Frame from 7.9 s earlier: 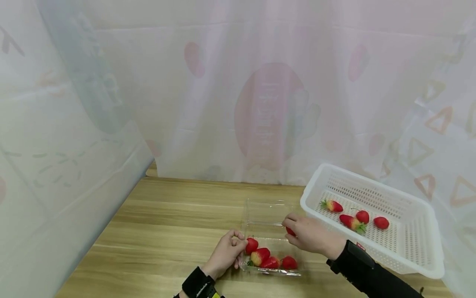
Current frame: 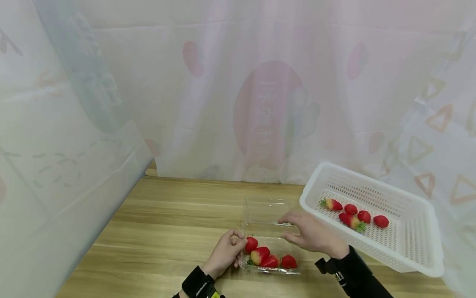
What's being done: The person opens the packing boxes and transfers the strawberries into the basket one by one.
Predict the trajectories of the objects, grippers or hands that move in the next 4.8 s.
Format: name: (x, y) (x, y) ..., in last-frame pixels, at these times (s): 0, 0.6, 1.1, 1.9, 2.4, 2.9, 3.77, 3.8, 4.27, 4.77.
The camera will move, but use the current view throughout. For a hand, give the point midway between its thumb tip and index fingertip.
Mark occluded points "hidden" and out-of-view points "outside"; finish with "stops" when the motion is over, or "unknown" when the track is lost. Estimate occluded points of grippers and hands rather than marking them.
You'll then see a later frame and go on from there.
long strawberry with a yellowish top: (271, 262) (271, 262) (270, 261) (271, 261) (272, 261) (271, 261) (271, 259) (271, 259) (271, 254) (275, 243)
right hand: (273, 230) (262, 254) (261, 260) (261, 262) (262, 261) (261, 260) (262, 259) (262, 259) (261, 254) (265, 244)

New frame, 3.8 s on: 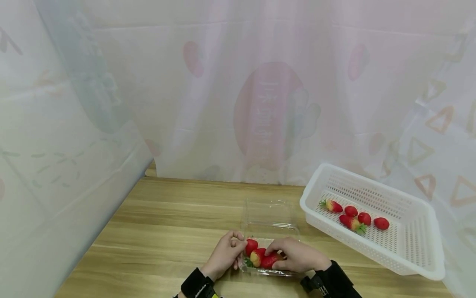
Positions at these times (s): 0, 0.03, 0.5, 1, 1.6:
long strawberry with a yellowish top: (271, 261) (271, 261) (271, 256) (275, 245) hidden
right hand: (262, 261) (262, 260) (261, 256) (265, 246) unknown

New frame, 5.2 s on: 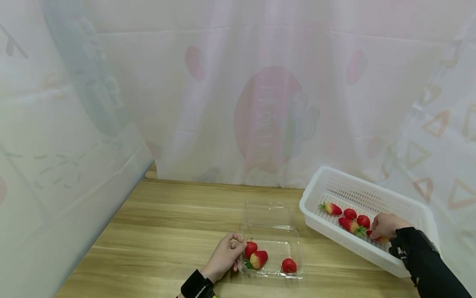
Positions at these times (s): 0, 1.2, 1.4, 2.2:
right hand: (365, 233) (363, 236) (363, 235) (360, 225)

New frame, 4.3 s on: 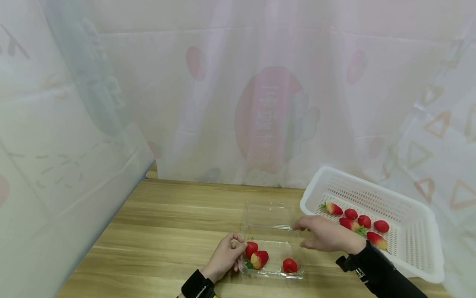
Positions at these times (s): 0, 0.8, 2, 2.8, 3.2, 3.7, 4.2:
round red strawberry: (290, 266) (289, 266) (283, 264) (282, 262) (281, 258) (283, 247) (296, 227)
right hand: (289, 237) (280, 264) (277, 268) (274, 267) (271, 263) (273, 250) (285, 232)

